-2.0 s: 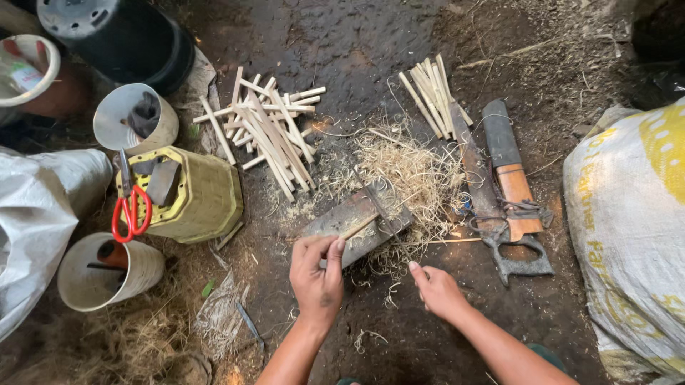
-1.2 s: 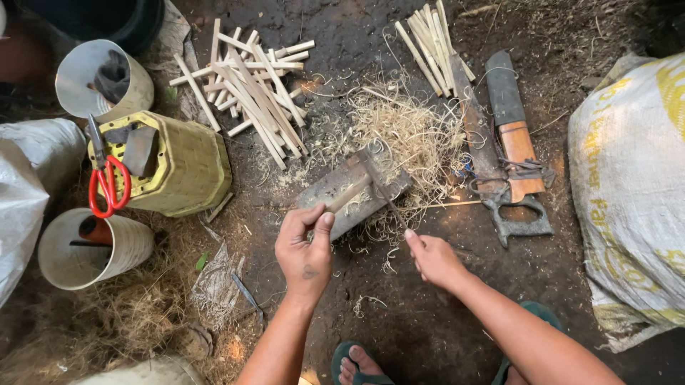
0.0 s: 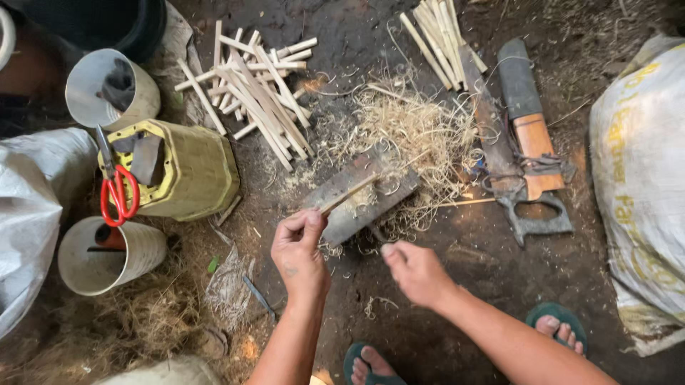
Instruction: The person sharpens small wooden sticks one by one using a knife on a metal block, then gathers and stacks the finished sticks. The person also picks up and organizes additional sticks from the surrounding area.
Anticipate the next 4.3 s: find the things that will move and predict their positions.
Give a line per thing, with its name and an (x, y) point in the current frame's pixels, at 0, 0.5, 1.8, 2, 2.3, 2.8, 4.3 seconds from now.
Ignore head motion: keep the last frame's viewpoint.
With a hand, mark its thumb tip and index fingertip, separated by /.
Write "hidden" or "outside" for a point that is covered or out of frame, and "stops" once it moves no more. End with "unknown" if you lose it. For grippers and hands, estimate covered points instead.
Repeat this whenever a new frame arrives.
long machete knife: (359, 209) (393, 186) (382, 190) (340, 191) (342, 194) (352, 203) (350, 194)
right hand: (386, 248)/(393, 267) (417, 224)/(428, 248) (407, 227)/(413, 252) (389, 247)/(397, 256) (389, 247)/(402, 257) (397, 246)/(403, 255) (392, 239)/(400, 255)

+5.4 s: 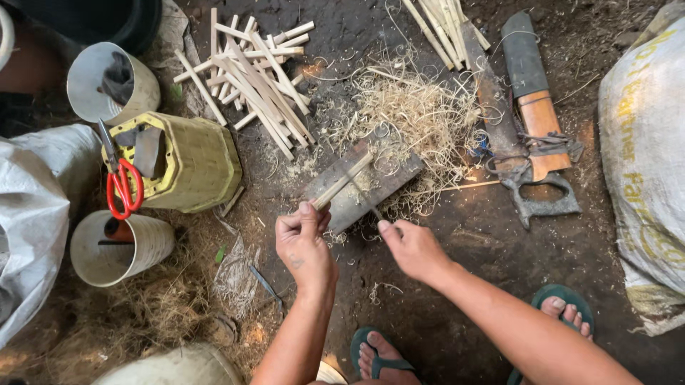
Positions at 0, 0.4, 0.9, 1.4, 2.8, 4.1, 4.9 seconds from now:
long machete knife: (355, 186) (348, 194) (313, 191) (299, 185) (342, 172) (407, 160) (404, 159)
whittled wooden stick: (341, 183) (346, 186) (343, 181) (380, 194) (352, 197) (362, 192) (331, 193)
left hand: (302, 208)/(309, 220) (311, 210)/(317, 221) (314, 215)/(321, 228) (317, 208)/(330, 205) (332, 205)/(340, 210) (286, 228)/(290, 217) (322, 238)/(321, 238)
right hand: (380, 226)/(394, 245) (376, 236)/(388, 256) (370, 246)/(384, 254) (376, 254)/(388, 263) (384, 226)/(392, 252) (440, 199)/(462, 209) (442, 198)/(468, 201)

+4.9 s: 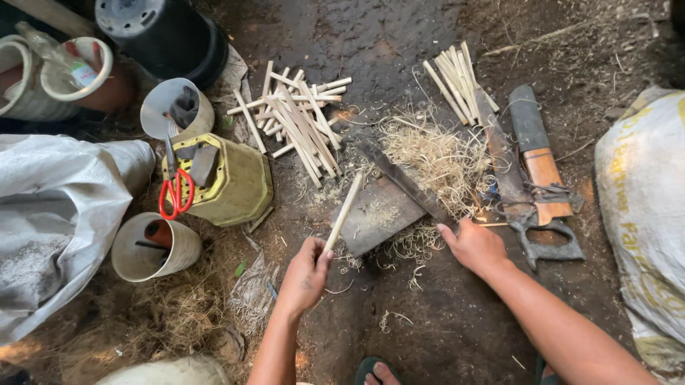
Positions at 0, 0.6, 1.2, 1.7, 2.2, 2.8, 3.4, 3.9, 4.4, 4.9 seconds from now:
long machete knife: (409, 187) (377, 214) (377, 214) (396, 188) (371, 185) (362, 170) (367, 147) (375, 140) (364, 156) (380, 187)
whittled wooden stick: (344, 213) (398, 206) (353, 214) (365, 196) (371, 199) (377, 200) (381, 199) (379, 200) (382, 204) (381, 208)
left hand: (331, 254)/(330, 254) (385, 250)/(379, 241) (308, 198)/(307, 183) (358, 196)/(352, 188) (365, 200)/(359, 190) (369, 202)/(362, 192) (370, 202)/(363, 194) (367, 205)/(360, 198) stops
right hand: (441, 228)/(464, 234) (383, 206)/(376, 213) (393, 254)/(403, 259) (443, 239)/(454, 232) (409, 236)/(416, 249) (404, 227)/(411, 237) (407, 224)/(413, 233) (411, 222)/(414, 229) (405, 227)/(413, 237) (408, 234)/(421, 247)

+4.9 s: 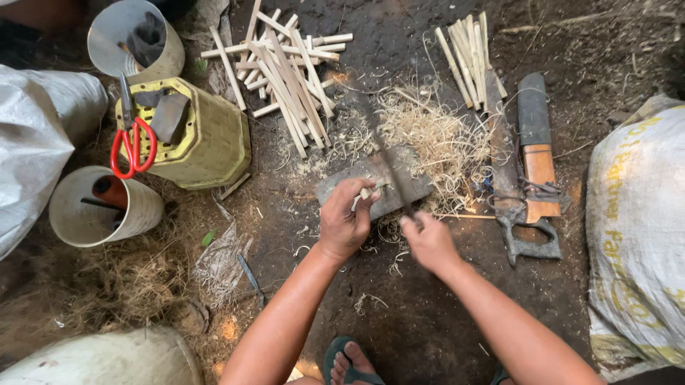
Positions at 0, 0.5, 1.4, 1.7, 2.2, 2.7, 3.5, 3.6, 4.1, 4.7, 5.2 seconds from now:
long machete knife: (391, 171) (400, 169) (365, 182) (371, 187) (482, 66) (474, 111) (403, 87) stops
whittled wooden stick: (374, 189) (323, 201) (282, 253) (304, 198) (291, 105) (291, 105) (291, 105) (291, 105) hidden hidden hidden
left hand: (375, 193)/(367, 183) (241, 201)/(246, 188) (165, 218)/(186, 215) (226, 151)/(244, 150) (325, 201)/(314, 177) (265, 154)/(256, 133) (137, 174)/(105, 159) (133, 172)/(104, 157) (264, 126)/(252, 112) (282, 159)/(277, 158) (279, 153)/(279, 154)
right hand: (401, 222)/(411, 236) (415, 217)/(436, 219) (404, 251)/(409, 234) (409, 246)/(424, 233) (510, 140)/(525, 148) (517, 169)/(542, 162) (294, 101)/(301, 72) (304, 104)/(309, 92) (302, 122)/(308, 113) (302, 116)/(311, 115) (306, 133)/(310, 127)

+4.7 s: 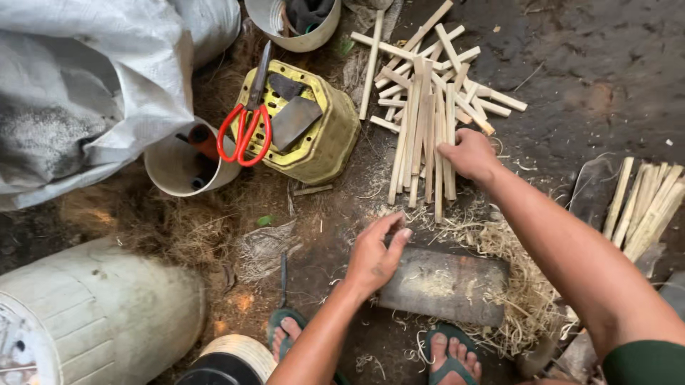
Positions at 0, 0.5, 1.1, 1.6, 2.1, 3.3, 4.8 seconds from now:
bunch of wooden sticks: hidden (449, 173) (494, 146) (403, 183) (349, 229) (343, 210) (343, 210)
bunch of wooden sticks: hidden hidden hidden (431, 127) (425, 134) (433, 175) (346, 220)
left hand: (402, 234)/(395, 215) (401, 213)/(397, 204) (440, 195)/(422, 165) (416, 202)/(405, 190) (361, 220)/(355, 215) (427, 162)/(433, 166) (374, 209)/(359, 193)
right hand: (442, 149)/(452, 149) (437, 183)/(444, 173) (455, 180)/(454, 166) (416, 226)/(410, 210) (420, 143)/(441, 138) (431, 180)/(431, 173) (412, 143)/(423, 132)

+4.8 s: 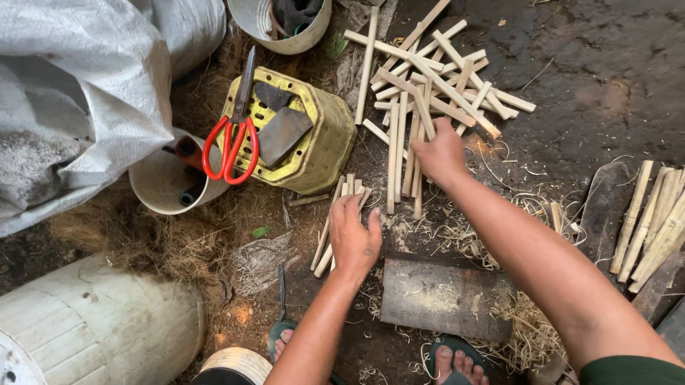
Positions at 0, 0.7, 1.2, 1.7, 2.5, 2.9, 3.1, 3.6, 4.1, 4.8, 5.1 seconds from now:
bunch of wooden sticks: (424, 126) (448, 129) (422, 124) (420, 178) (349, 215) (342, 236) (342, 236) hidden hidden hidden hidden
bunch of wooden sticks: hidden hidden hidden hidden (399, 159) (399, 159) (404, 158) (398, 164) (350, 214) stops
bunch of wooden sticks: hidden hidden hidden hidden hidden hidden hidden (466, 103) (466, 103) (485, 108) (516, 95)
left hand: (375, 213)/(359, 196) (396, 180)/(383, 168) (405, 194)/(400, 187) (396, 161)/(396, 159) (351, 216)/(343, 212) (384, 198)/(366, 186) (404, 167)/(381, 163) (389, 185)/(389, 165) (363, 240)/(332, 214) (392, 221)/(362, 193) (402, 211)/(381, 189)
right hand: (416, 141)/(428, 128) (433, 128)/(430, 133) (408, 136)/(425, 135) (416, 167)/(405, 161) (429, 166)/(427, 163) (413, 161)/(430, 167) (417, 158)/(428, 161) (400, 165)/(398, 170) (422, 160)/(434, 153) (482, 119)/(498, 102) (509, 96)/(502, 89)

